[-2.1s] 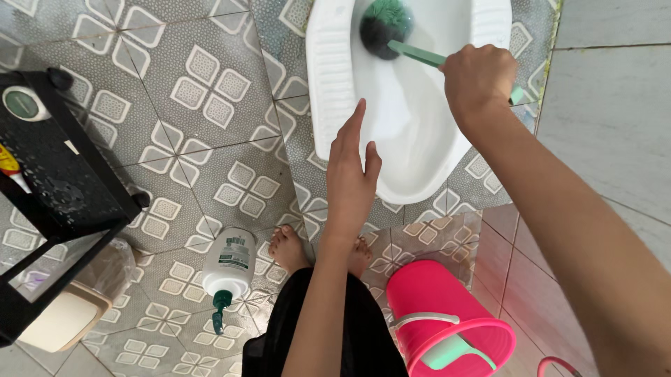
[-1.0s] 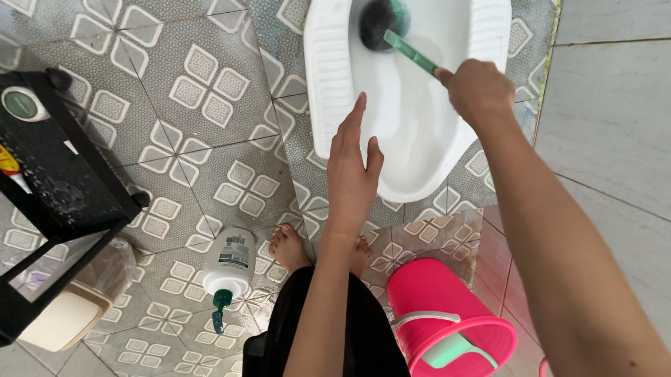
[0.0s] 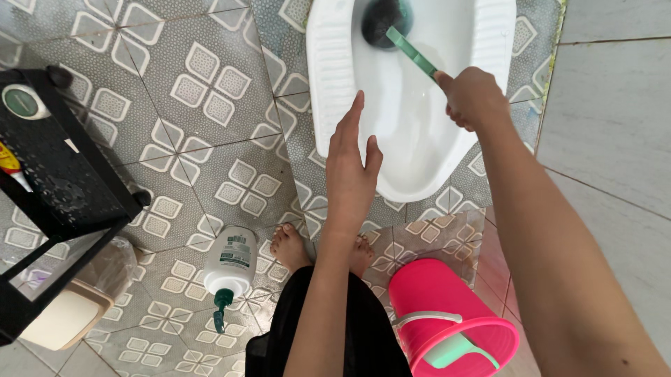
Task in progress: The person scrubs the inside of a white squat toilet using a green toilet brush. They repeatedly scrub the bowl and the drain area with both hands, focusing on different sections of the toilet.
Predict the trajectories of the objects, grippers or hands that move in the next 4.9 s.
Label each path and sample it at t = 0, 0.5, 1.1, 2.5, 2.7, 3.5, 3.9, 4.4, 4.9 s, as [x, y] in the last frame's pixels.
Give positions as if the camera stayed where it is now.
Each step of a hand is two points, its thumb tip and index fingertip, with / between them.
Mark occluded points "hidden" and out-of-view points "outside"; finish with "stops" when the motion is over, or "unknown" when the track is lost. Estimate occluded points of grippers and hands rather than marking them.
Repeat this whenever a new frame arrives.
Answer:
green toilet brush: [425, 65] [422, 59] [429, 56] [427, 63] [433, 60] [444, 41] [434, 57] [427, 50] [434, 54]
right hand: [436, 75]/[453, 114] [434, 72]/[457, 90] [443, 67]/[463, 86] [443, 70]/[456, 111] [453, 68]/[464, 109] [475, 64]/[476, 42] [445, 70]/[451, 89] [453, 84]/[454, 51] [453, 75]/[452, 80]

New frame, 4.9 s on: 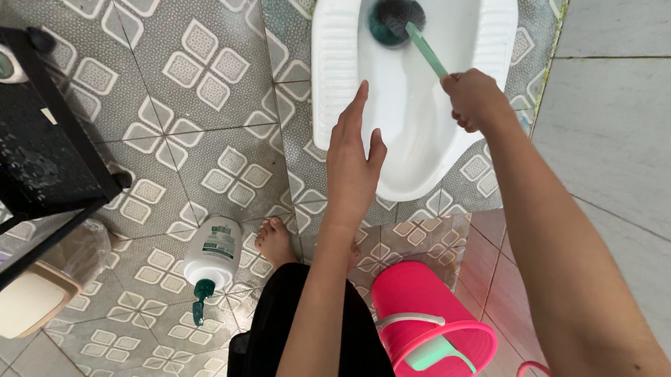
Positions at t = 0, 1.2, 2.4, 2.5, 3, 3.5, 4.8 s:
green toilet brush: [432, 60] [453, 56] [404, 87] [407, 83] [411, 67] [412, 83] [417, 67]
right hand: [449, 81]/[447, 86] [469, 79]/[478, 78] [408, 124]/[427, 109] [412, 118]/[429, 105] [419, 99]/[427, 100] [418, 120]/[433, 111] [423, 93]/[434, 96]

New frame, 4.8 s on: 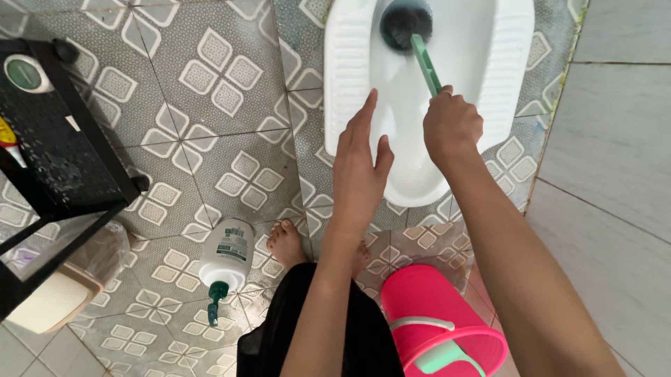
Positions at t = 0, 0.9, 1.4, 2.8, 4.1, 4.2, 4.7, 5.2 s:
green toilet brush: [430, 73] [438, 65] [433, 70] [443, 63] [428, 67] [427, 68] [429, 73] [422, 69]
right hand: [435, 99]/[446, 103] [445, 88]/[459, 95] [439, 91]/[455, 102] [451, 100]/[470, 80] [442, 103]/[451, 95] [438, 104]/[451, 90] [442, 121]/[453, 96] [430, 107]/[442, 91]

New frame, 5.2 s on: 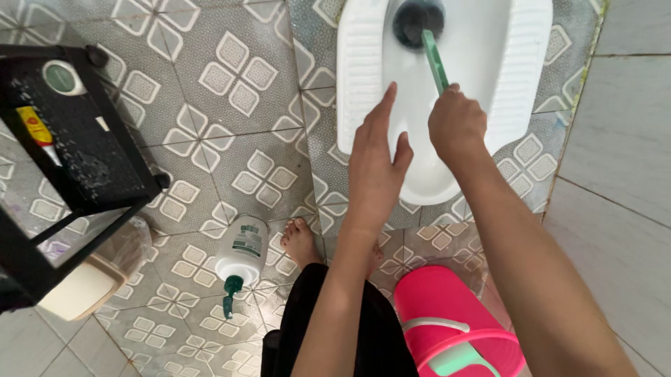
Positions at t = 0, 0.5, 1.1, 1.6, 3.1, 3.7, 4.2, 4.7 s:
green toilet brush: [437, 68] [427, 93] [450, 54] [430, 87] [461, 66] [477, 62] [455, 56] [439, 72]
left hand: [405, 138]/[390, 86] [403, 143]/[388, 91] [404, 143]/[391, 90] [411, 142]/[397, 87] [402, 151]/[390, 101] [405, 152]/[392, 102] [402, 147]/[389, 97] [401, 145]/[387, 94]
right hand: [446, 106]/[459, 90] [428, 152]/[449, 124] [473, 80]/[480, 79] [443, 142]/[458, 113] [468, 101]/[474, 106] [498, 99]/[511, 96] [483, 83]/[484, 88] [454, 108]/[464, 107]

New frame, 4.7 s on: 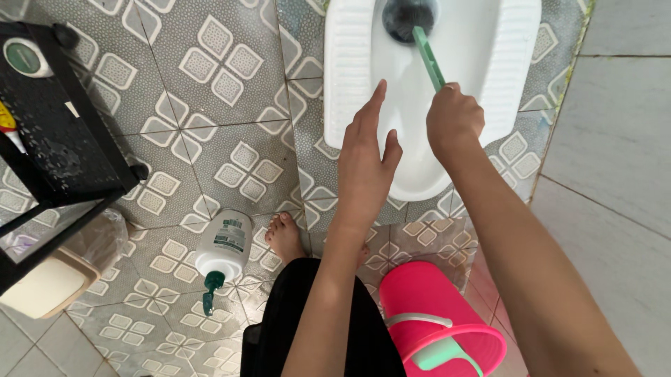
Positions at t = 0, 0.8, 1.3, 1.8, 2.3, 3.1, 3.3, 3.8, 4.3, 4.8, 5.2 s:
green toilet brush: [431, 64] [476, 52] [448, 55] [433, 65] [450, 56] [460, 43] [452, 48] [435, 61] [447, 59] [468, 53] [459, 45]
left hand: [393, 137]/[380, 83] [380, 141]/[363, 92] [383, 129]/[363, 76] [385, 127]/[365, 73] [387, 136]/[369, 83] [385, 139]/[365, 86] [382, 137]/[362, 85] [384, 134]/[361, 81] [386, 141]/[365, 89] stops
right hand: [445, 101]/[455, 100] [499, 92]/[513, 93] [471, 87]/[476, 89] [447, 123]/[468, 88] [458, 97]/[474, 98] [493, 94]/[509, 55] [483, 98]/[496, 66] [448, 119]/[467, 97] [459, 98]/[477, 105] [480, 97]/[499, 107] [486, 87]/[500, 83]

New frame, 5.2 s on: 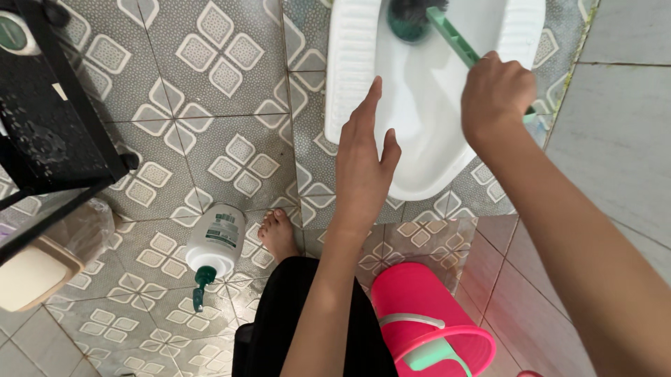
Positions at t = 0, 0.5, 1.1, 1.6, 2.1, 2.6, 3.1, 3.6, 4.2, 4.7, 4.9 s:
green toilet brush: [461, 48] [440, 72] [445, 67] [494, 51] [477, 41] [442, 68] [486, 45] [496, 57] [457, 69] [461, 58] [459, 62]
left hand: [391, 135]/[374, 79] [391, 129]/[370, 73] [396, 143]/[380, 87] [395, 148]/[378, 93] [394, 147]/[375, 94] [392, 139]/[368, 86] [392, 141]/[369, 89] [393, 146]/[370, 91] [389, 141]/[364, 88] [398, 139]/[374, 84] [398, 142]/[374, 86]
right hand: [485, 90]/[499, 88] [451, 120]/[466, 117] [451, 105]/[465, 125] [512, 89]/[537, 104] [504, 77]/[509, 77] [454, 118]/[474, 110] [500, 88]/[522, 100] [537, 105]/[555, 98] [479, 118]/[497, 98] [478, 95]/[500, 106] [475, 101]/[494, 113]

